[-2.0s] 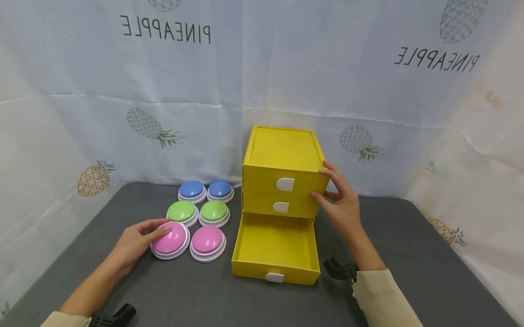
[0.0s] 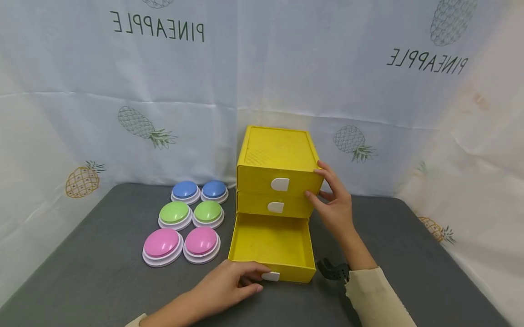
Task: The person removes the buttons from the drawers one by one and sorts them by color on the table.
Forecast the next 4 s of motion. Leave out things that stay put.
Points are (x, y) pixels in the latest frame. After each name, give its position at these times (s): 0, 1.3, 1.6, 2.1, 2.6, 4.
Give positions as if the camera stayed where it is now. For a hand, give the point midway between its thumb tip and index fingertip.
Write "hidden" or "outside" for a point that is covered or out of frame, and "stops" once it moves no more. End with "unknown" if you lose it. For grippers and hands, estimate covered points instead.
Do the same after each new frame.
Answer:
yellow drawer with white handle: (272, 249) (274, 239) (273, 235) (274, 229) (273, 227) (273, 224)
left hand: (268, 286) (269, 261) (269, 253) (270, 241) (270, 235) (269, 227)

